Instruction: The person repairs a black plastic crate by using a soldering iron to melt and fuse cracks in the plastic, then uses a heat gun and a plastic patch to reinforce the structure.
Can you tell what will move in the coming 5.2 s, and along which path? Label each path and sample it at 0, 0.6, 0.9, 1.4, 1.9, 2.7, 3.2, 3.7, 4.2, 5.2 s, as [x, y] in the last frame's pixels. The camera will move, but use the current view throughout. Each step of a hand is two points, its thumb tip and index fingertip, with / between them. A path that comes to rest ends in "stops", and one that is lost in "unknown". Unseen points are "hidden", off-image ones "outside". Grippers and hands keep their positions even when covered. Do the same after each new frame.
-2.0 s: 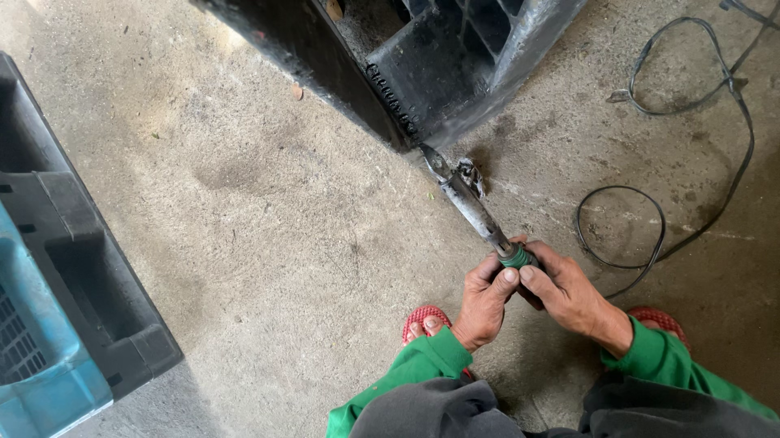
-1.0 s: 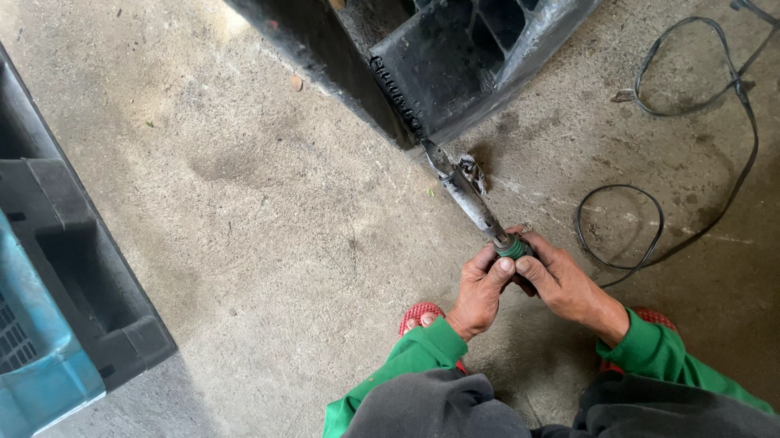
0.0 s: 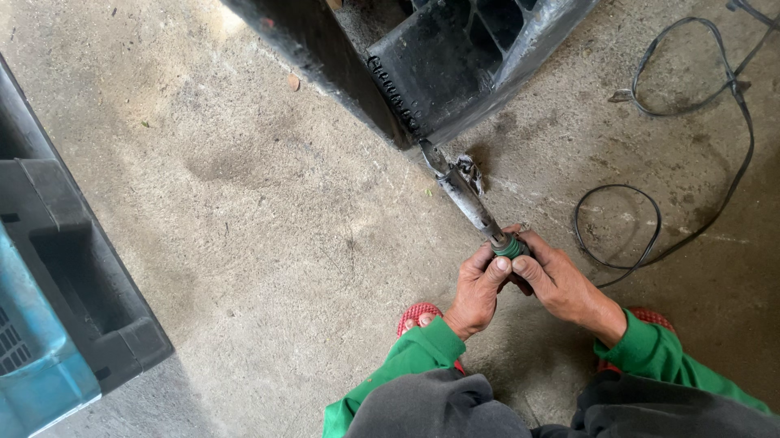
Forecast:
green-handled soldering iron: [486, 223] [487, 223] [487, 221] [535, 250] [505, 226] [491, 223] [481, 222] [478, 220] [478, 220] [542, 233]
small crumpled gray rag: [470, 172] [470, 172] [470, 172] [470, 172] [454, 197] [410, 197] [403, 164] [404, 159] [406, 159] hidden
left hand: [504, 259]/[518, 231] [504, 259]/[519, 231] [504, 258]/[518, 231] [492, 216]/[477, 189] [456, 203]/[454, 191] [402, 205]/[392, 180] [404, 176]/[386, 157] [408, 169]/[395, 158] [411, 169]/[402, 158] [444, 138]/[426, 142]
right hand: [516, 261]/[503, 248] [516, 260]/[502, 240] [519, 259]/[506, 238] [543, 307]/[551, 292] [520, 276]/[528, 255] [504, 270]/[517, 260] [492, 264]/[505, 249] [487, 261]/[501, 246] [483, 259]/[498, 243] [541, 283]/[547, 278]

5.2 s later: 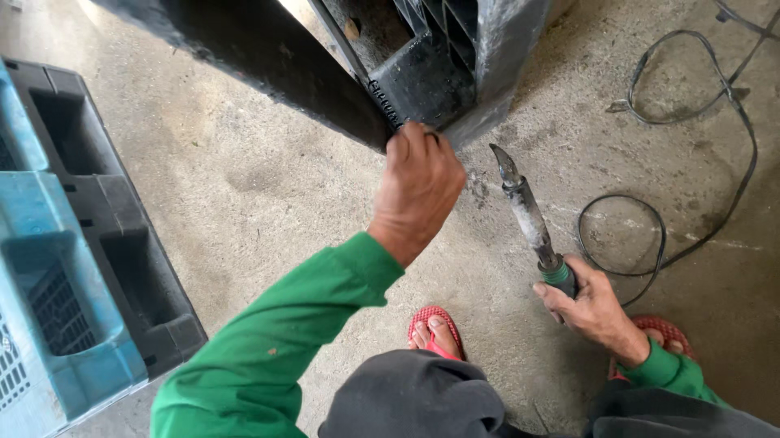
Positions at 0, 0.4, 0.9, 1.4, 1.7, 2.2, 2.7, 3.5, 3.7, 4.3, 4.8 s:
green-handled soldering iron: [540, 241] [548, 235] [569, 249] [503, 233] [501, 246] [509, 227] [502, 239] [467, 234] [465, 236] [442, 210] [433, 199]
left hand: [430, 148]/[414, 152] [385, 78]/[389, 91] [456, 234]/[451, 213] [445, 200]/[448, 189] [439, 210]/[442, 189] [442, 209]/[440, 191] [467, 216]/[474, 215] [464, 279]/[512, 262] [474, 276]/[509, 265] [442, 246]/[485, 258] [430, 236]/[477, 245]
right hand: [538, 290]/[545, 286] [542, 287]/[551, 284] [568, 309]/[582, 296] [524, 287]/[507, 273] [538, 272]/[496, 289] [543, 262]/[533, 257] [540, 271]/[526, 270] [555, 319]/[514, 279] [486, 344]/[475, 271] [452, 305]/[439, 238] [450, 283]/[429, 233]

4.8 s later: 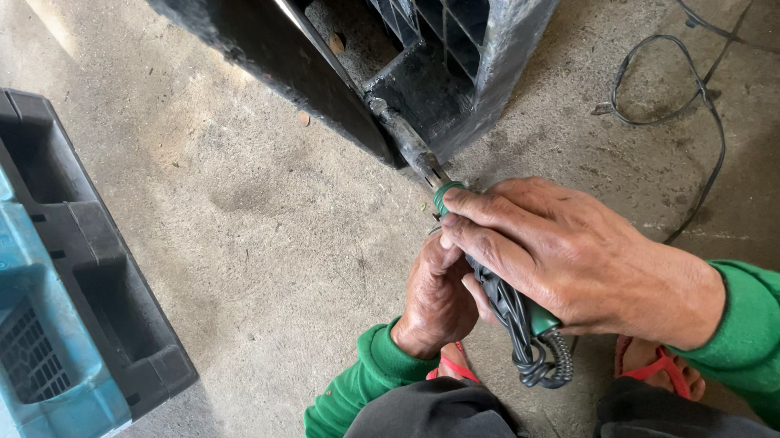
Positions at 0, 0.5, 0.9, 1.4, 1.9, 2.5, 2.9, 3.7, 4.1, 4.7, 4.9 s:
green-handled soldering iron: [448, 197] [442, 189] [442, 184] [457, 182] [461, 185] [466, 195] [451, 189] [484, 216] [472, 194] [462, 211] [465, 222]
left hand: [446, 235]/[493, 242] [437, 230]/[481, 220] [440, 224]/[484, 214] [455, 218]/[504, 211] [466, 217]/[517, 209] [468, 232]/[518, 236] [455, 228]/[501, 234] [479, 279]/[500, 288] [479, 235]/[521, 236] [450, 259]/[500, 256] [460, 269]/[497, 259]
right hand: [476, 282]/[452, 230] [467, 280]/[442, 223] [464, 286]/[445, 220] [473, 282]/[462, 213] [502, 284]/[474, 208] [511, 298]/[476, 224] [489, 294]/[458, 231] [521, 310]/[494, 253] [503, 291]/[481, 230] [480, 310]/[473, 247] [488, 324]/[475, 259]

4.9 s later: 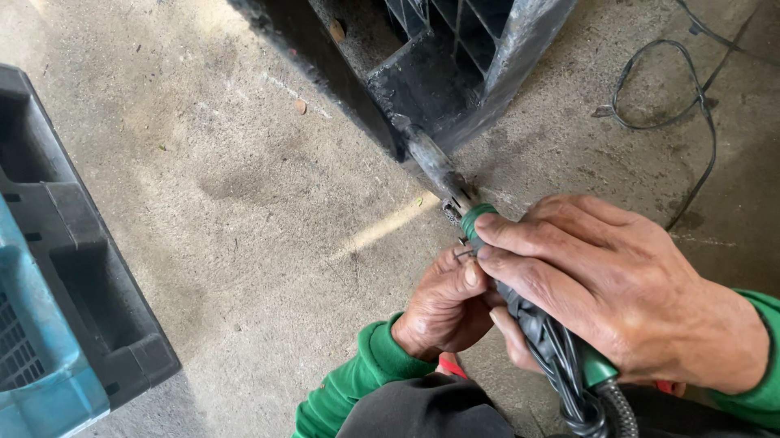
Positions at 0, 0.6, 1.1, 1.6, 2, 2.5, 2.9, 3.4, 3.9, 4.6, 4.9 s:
green-handled soldering iron: [478, 220] [483, 223] [492, 237] [496, 241] [476, 215] [458, 193] [447, 171] [481, 212] [500, 218] [481, 206] [478, 204]
left hand: [469, 268]/[505, 259] [481, 270]/[514, 272] [491, 288]/[503, 295] [497, 292]/[512, 295] [470, 265]/[503, 271] [456, 240]/[494, 246] [447, 220]/[489, 219] [478, 271]/[498, 287] [505, 269]/[530, 271] [485, 257]/[503, 274] [481, 257]/[503, 263]
right hand: [501, 325]/[492, 258] [506, 323]/[490, 264] [530, 359]/[502, 279] [527, 373]/[503, 287] [496, 315]/[479, 252] [484, 294]/[459, 235] [478, 282]/[446, 217] [516, 313]/[488, 255] [515, 324]/[509, 262] [504, 308]/[491, 250] [499, 305]/[484, 248]

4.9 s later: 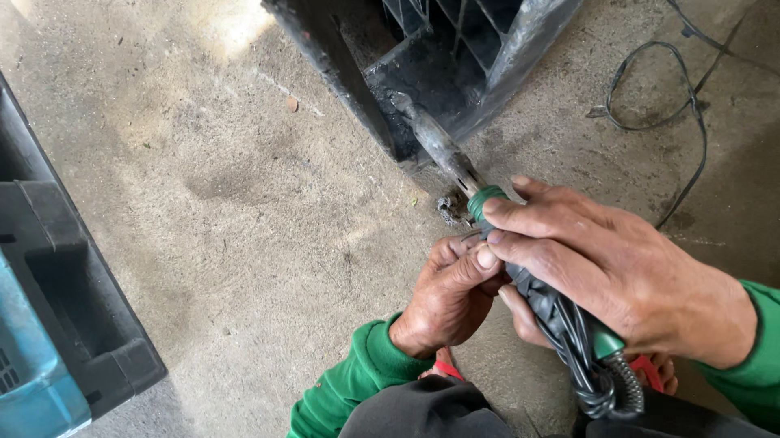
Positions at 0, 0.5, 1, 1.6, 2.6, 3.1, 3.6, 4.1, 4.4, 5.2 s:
green-handled soldering iron: [486, 202] [494, 210] [497, 218] [511, 233] [517, 243] [513, 243] [520, 252] [512, 231] [517, 239] [542, 256]
left hand: [487, 256]/[509, 262] [496, 256]/[515, 265] [500, 264]/[517, 269] [514, 283]/[531, 289] [518, 297]/[536, 295] [513, 295]/[533, 290] [525, 303]/[541, 297] [514, 275]/[536, 268] [520, 285]/[539, 275] [551, 312]/[559, 294]
right hand: [508, 304]/[496, 246] [523, 304]/[511, 250] [523, 323]/[508, 258] [538, 330]/[526, 277] [545, 335]/[532, 283] [538, 335]/[524, 284] [547, 340]/[535, 294] [528, 320]/[522, 270] [536, 321]/[531, 277] [548, 334]/[554, 300]

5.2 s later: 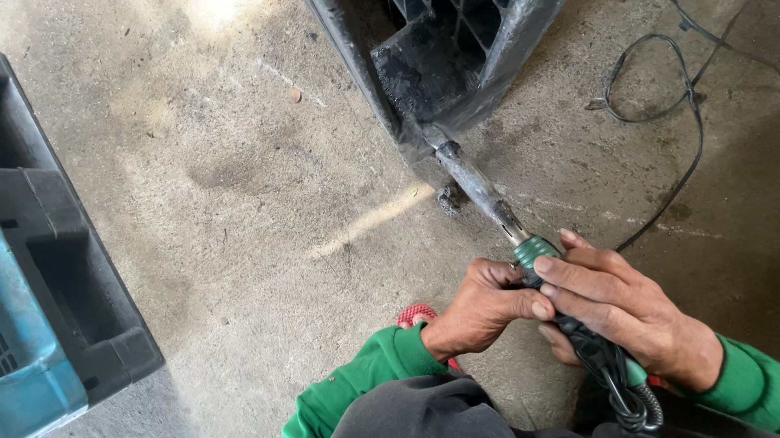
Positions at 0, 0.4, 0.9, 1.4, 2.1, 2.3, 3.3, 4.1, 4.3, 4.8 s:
green-handled soldering iron: [533, 251] [549, 252] [600, 269] [613, 192] [602, 118] [573, 127] outside hidden hidden outside
small crumpled gray rag: [448, 198] [448, 198] [448, 198] [448, 198] [496, 188] [508, 194] hidden hidden hidden hidden
left hand: [542, 305]/[550, 289] [561, 315]/[568, 295] [619, 320]/[617, 304] [451, 209]/[455, 167] [509, 164]/[516, 164] [518, 168]/[525, 162] outside outside outside outside
right hand: [539, 326]/[544, 291] [563, 334]/[577, 298] [640, 326]/[628, 283] [592, 229]/[587, 215] [566, 169]/[568, 159] [540, 172]/[544, 162] outside outside unknown

